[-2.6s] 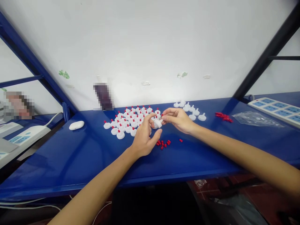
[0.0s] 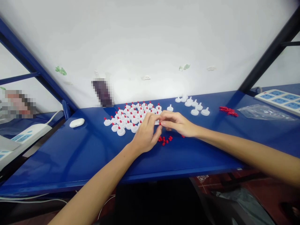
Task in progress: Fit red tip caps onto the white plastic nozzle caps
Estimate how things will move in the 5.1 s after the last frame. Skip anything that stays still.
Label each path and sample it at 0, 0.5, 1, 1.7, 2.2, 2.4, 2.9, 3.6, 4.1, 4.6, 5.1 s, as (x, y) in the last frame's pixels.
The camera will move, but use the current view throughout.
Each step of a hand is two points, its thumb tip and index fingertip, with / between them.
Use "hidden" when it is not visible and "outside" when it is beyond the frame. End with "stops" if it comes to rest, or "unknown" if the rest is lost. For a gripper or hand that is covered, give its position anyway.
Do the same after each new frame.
white plastic nozzle cap: (157, 122) (157, 122) (157, 122) (159, 126) (161, 129) (165, 131) (168, 129) (168, 127) (166, 124) (165, 122) (160, 128)
red tip cap: (160, 123) (160, 122) (159, 121) hidden hidden hidden hidden hidden (168, 131) (164, 127) (161, 124)
left hand: (161, 127)/(163, 122) (160, 124)/(161, 125) (159, 125)/(163, 120) (163, 131)/(167, 125) (169, 138)/(171, 133) (171, 140)/(175, 135) (171, 141)/(177, 134) (178, 149)/(176, 132) (165, 135)/(168, 120) (147, 117)/(151, 116) (151, 124)/(159, 123)
right hand: (161, 123)/(162, 127) (162, 121)/(161, 127) (162, 124)/(168, 125) (165, 127)/(161, 135) (167, 144)/(164, 141) (168, 152)/(161, 142) (165, 149)/(161, 139) (164, 140)/(169, 141) (161, 135)/(160, 126) (165, 121)/(163, 124) (161, 128)/(158, 125)

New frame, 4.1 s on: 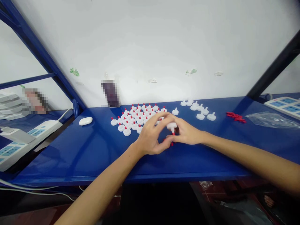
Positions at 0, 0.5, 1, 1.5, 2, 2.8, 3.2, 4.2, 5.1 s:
white plastic nozzle cap: (172, 126) (170, 125) (165, 131) (163, 130) (161, 129) (161, 129) (161, 129) hidden hidden
red tip cap: (173, 133) (169, 129) (166, 126) hidden hidden (161, 126) (161, 126) hidden hidden
white plastic nozzle cap: (175, 112) (175, 112) (175, 112) (175, 112) (175, 112) (171, 120) stops
left hand: (172, 137)/(174, 122) (154, 119)/(157, 118) (158, 126)/(165, 125) (159, 129)/(164, 134) (164, 139)/(166, 143) (158, 140)/(166, 141) (161, 139)/(165, 141) (163, 141)/(168, 142) (165, 139)/(167, 139)
right hand: (167, 136)/(165, 128) (171, 124)/(168, 126) (166, 131)/(163, 127) (174, 114)/(171, 113) (180, 111)/(177, 104) (172, 121)/(172, 119) (172, 124)/(172, 121) (172, 123)/(172, 121) (171, 124)/(169, 120)

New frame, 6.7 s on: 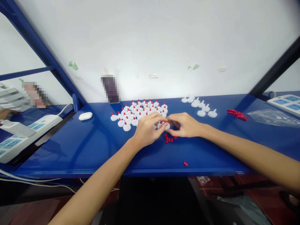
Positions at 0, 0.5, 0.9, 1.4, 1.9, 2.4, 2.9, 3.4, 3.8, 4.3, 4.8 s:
white plastic nozzle cap: (166, 126) (163, 125) (164, 125) (165, 126) (162, 125) (165, 123) (169, 122) (176, 122) (181, 116) (181, 113) (176, 115)
left hand: (167, 123)/(168, 123) (168, 125)/(170, 123) (168, 124)/(170, 123) (167, 124)/(170, 123) (167, 124)/(169, 122) (171, 129)/(172, 128) (172, 128)/(175, 127) (174, 128)/(177, 120) (169, 129)/(171, 130) (171, 135)/(172, 137) (194, 183)/(178, 165)
right hand: (169, 130)/(169, 127) (169, 130)/(171, 127) (168, 129)/(169, 127) (168, 129)/(170, 127) (168, 127)/(164, 119) (168, 135)/(162, 127) (165, 134)/(160, 122) (176, 106)/(174, 125) (179, 100)/(176, 120) (179, 100)/(180, 116) (171, 119)/(174, 113)

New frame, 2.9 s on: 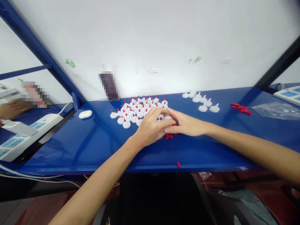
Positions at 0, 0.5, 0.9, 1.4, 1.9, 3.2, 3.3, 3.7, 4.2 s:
white plastic nozzle cap: (168, 118) (175, 118) (180, 112) (181, 109) (175, 111) (166, 114) stops
white plastic nozzle cap: (203, 108) (203, 108) (203, 108) (203, 108) (203, 108) (198, 109) (195, 107) (176, 115) (175, 114)
left hand: (172, 125)/(174, 123) (173, 124)/(176, 115) (168, 125)/(170, 126) (170, 131)/(171, 133) (193, 179)/(178, 161) (183, 168)/(175, 163) (182, 166)/(174, 161) (168, 124)/(168, 127) (166, 122)/(168, 123)
right hand: (164, 130)/(159, 119) (175, 101)/(173, 121) (178, 95)/(176, 116) (178, 95)/(179, 112) (170, 115)/(174, 109) (199, 107)/(201, 109) (196, 106)/(197, 108) (179, 114)/(174, 115) (171, 120)/(173, 114)

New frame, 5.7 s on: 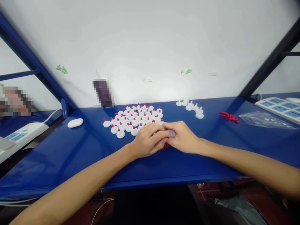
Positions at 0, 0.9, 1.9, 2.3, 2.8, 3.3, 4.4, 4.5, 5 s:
white plastic nozzle cap: (171, 133) hidden (172, 127) (170, 131) (171, 130) stops
left hand: (166, 139)/(170, 137) (166, 138)/(173, 136) (163, 136)/(168, 136) (176, 143)/(175, 141) (171, 142)/(174, 141) (168, 138)/(171, 137) (165, 136)/(168, 136) (166, 137)/(169, 136) (166, 139)/(164, 139)
right hand: (167, 138)/(166, 138) (166, 137)/(166, 139) (171, 123)/(170, 127) (168, 126)/(168, 131) (169, 125)/(169, 129) (169, 123)/(168, 127) (169, 123)/(168, 126) (169, 123)/(168, 126) (168, 125)/(166, 128)

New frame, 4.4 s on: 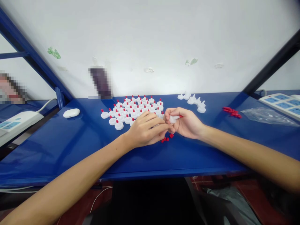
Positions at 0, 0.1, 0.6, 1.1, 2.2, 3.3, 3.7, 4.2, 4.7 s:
white plastic nozzle cap: (173, 119) (173, 119) (172, 120) (172, 120) (173, 118) (180, 115) (183, 112) (177, 103) (171, 119)
red tip cap: (181, 116) (181, 116) hidden hidden hidden (187, 117) (182, 112) (177, 107) (172, 113)
left hand: (165, 128)/(169, 128) (166, 130)/(169, 128) (166, 132)/(164, 132) (166, 131)/(163, 133) (158, 122)/(156, 126) (159, 127)/(158, 130) (159, 127)/(158, 131) (155, 123)/(154, 128) (154, 122)/(153, 128)
right hand: (170, 115)/(169, 118) (170, 115)/(169, 118) (168, 117)/(167, 120) (166, 118)/(166, 121) (165, 114)/(170, 118) (179, 96)/(179, 117) (184, 88)/(182, 113) (172, 111)/(172, 102) (166, 117)/(170, 122)

